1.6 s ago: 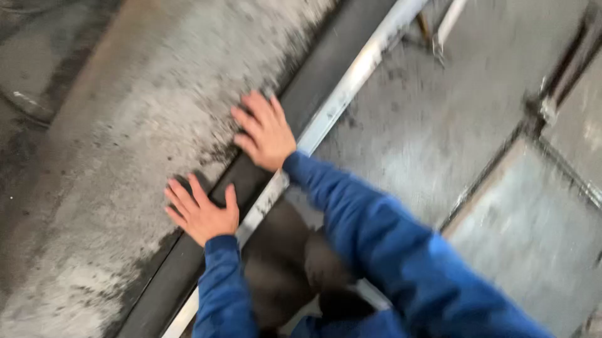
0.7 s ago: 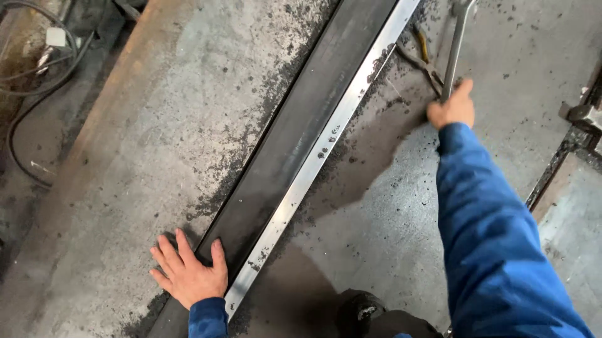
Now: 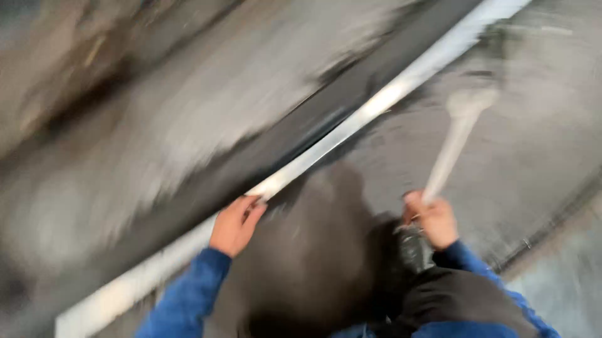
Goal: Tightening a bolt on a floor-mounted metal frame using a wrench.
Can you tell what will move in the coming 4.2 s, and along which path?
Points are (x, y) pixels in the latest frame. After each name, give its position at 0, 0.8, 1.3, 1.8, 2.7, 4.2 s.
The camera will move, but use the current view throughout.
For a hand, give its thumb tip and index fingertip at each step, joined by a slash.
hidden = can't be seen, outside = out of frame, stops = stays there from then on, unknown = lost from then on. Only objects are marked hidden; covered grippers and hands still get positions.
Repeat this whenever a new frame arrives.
large silver combination wrench: (449, 155) (192, 284) (193, 276) (191, 287) (154, 285) outside
long hex-head bolt: hidden (141, 251) (127, 259) (135, 253) stops
rusty metal pipe: hidden (27, 277) (27, 277) (27, 277) (37, 263) hidden
left hand: (262, 210)/(258, 198) (148, 270)/(168, 259) (140, 272)/(142, 268) (144, 270)/(155, 262) (56, 270)/(43, 274) (65, 260)/(64, 263)
right hand: (412, 198)/(408, 202) (266, 270)/(270, 260) (263, 258)/(272, 248) (260, 262)/(268, 254) (233, 267)/(243, 273) (16, 286)/(20, 293)

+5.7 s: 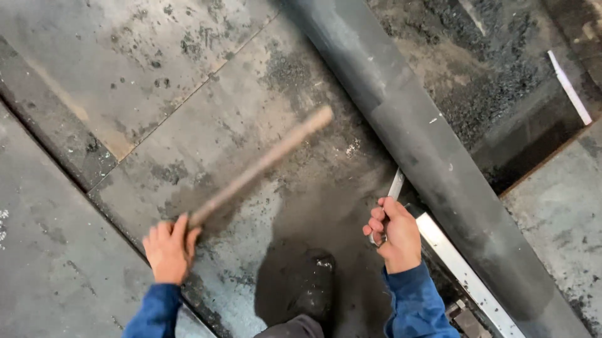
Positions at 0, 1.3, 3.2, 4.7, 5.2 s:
large silver combination wrench: (396, 186) (388, 178) (357, 223) outside outside
long hex-head bolt: (451, 311) (451, 311) (451, 311) (451, 311) (434, 296)
rusty metal pipe: (259, 167) (206, 44) hidden hidden hidden
left hand: (197, 230)/(186, 214) (181, 88)/(165, 73) unknown
right hand: (390, 196)/(381, 201) (378, 192)/(369, 197) (352, 257)/(348, 263) outside outside

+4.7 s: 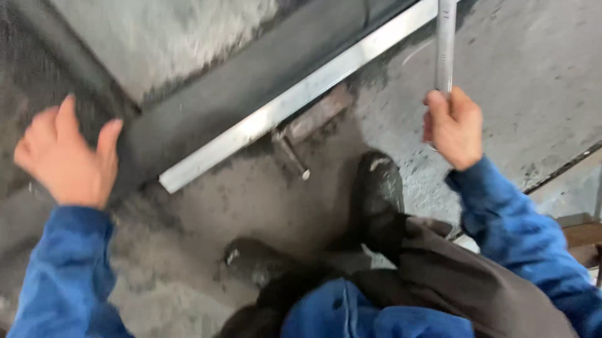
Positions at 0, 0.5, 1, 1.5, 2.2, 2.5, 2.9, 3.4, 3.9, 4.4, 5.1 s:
large silver combination wrench: (445, 52) (391, 165) (421, 51) (431, 48) (427, 125) (448, 94) (456, 80) (421, 158) (441, 190) (459, 167) (416, 138)
left hand: (118, 131)/(82, 113) (302, 167)/(306, 169) (297, 172)/(302, 178) (298, 171)/(303, 176) (305, 171)/(300, 176) (302, 173)/(301, 175) (301, 173)/(306, 175) (304, 171)/(306, 177) (304, 171)/(305, 172) (310, 168)/(308, 174) (306, 168)/(310, 169)
right hand: (431, 98)/(430, 110) (413, 188)/(412, 173) (427, 87)/(423, 75) (437, 83)/(430, 73) (438, 147)/(425, 153) (446, 121)/(437, 127) (457, 111)/(463, 109) (429, 180)/(426, 192) (452, 211)/(453, 224) (477, 192)/(477, 205) (469, 145)/(472, 143)

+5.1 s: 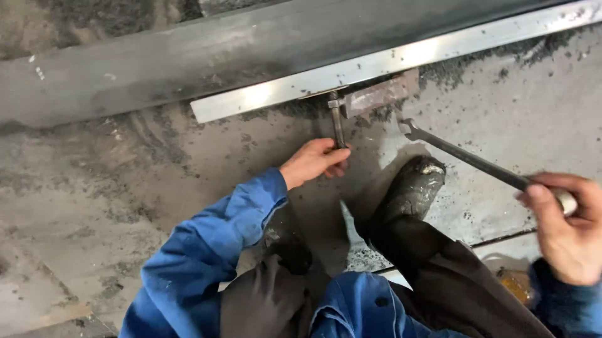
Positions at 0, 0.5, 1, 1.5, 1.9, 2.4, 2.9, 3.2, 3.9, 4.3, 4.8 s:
large silver combination wrench: (480, 163) (469, 165) (492, 188) (492, 184) (497, 186) (496, 183) (487, 185) (496, 180) (494, 207) (403, 217) (387, 214)
long hex-head bolt: (338, 124) (335, 122) (325, 124) (323, 120) (330, 122) (331, 120) (325, 122) (337, 117) stops
left hand: (348, 154)/(347, 154) (348, 152)/(334, 158) (345, 152)/(329, 163) (355, 133)/(363, 129) (358, 129)/(370, 128) (358, 127)/(369, 133) (351, 125)/(357, 133) (358, 126)/(369, 137) (290, 145)/(297, 141) (280, 151)/(289, 142) (281, 152)/(288, 143)
right hand: (539, 191)/(540, 189) (496, 183)/(488, 176) (474, 185)/(477, 179) (479, 198)/(479, 192) (481, 204)/(481, 193) (483, 196)/(478, 189) (481, 190)/(475, 183) (488, 190)/(479, 180) (465, 209)/(472, 194) (398, 236)/(392, 221) (379, 233)/(378, 219)

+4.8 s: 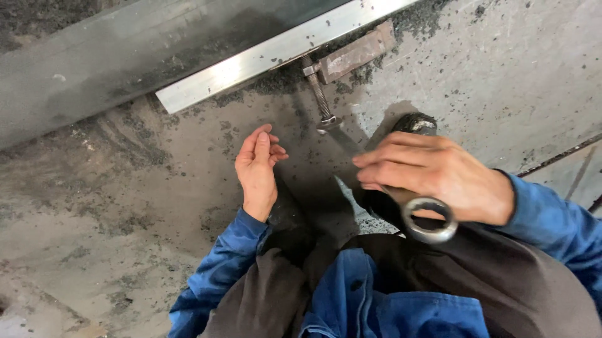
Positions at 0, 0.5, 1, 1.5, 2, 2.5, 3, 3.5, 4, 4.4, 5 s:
large silver combination wrench: (376, 171) (354, 167) (391, 108) (465, 114) (417, 146) (378, 150) (423, 99) (448, 163) (359, 195) (290, 185) (410, 102)
long hex-head bolt: (317, 90) (323, 97) (305, 97) (323, 93) (323, 93) (330, 95) (330, 101) (330, 101) (327, 96) (322, 92) (326, 99)
right hand: (372, 192)/(368, 177) (346, 195)/(337, 185) (425, 96)/(422, 94) (471, 116)/(472, 112) (413, 143)/(412, 138) (361, 157)/(358, 148) (404, 120)/(401, 115) (415, 155)/(419, 150) (355, 185)/(344, 174) (309, 183)/(300, 174) (407, 96)/(407, 96)

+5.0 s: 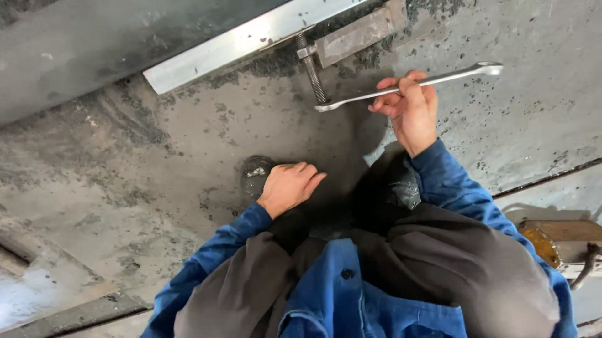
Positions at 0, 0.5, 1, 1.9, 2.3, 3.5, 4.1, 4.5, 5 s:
large silver combination wrench: (409, 86) (413, 156) (270, 161) (240, 162) (243, 148) (252, 142) (275, 161) (331, 148) (411, 60)
long hex-head bolt: (312, 73) (312, 73) (315, 74) (308, 68) (308, 68) (311, 71) (331, 67) (357, 59) (328, 59)
left hand: (323, 177)/(309, 179) (315, 170)/(305, 146) (174, 250)/(238, 218) (91, 220)/(158, 229) (116, 176)/(164, 196) (145, 156)/(177, 174) (160, 242)/(215, 220) (356, 243)/(344, 195) (267, 84)/(279, 83)
right hand: (407, 80)/(408, 79) (372, 147)/(390, 140) (277, 160)/(272, 149) (252, 167)/(245, 155) (250, 157)/(246, 145) (258, 155)/(252, 138) (289, 163)/(273, 150) (298, 162)/(293, 146) (432, 47)/(432, 50)

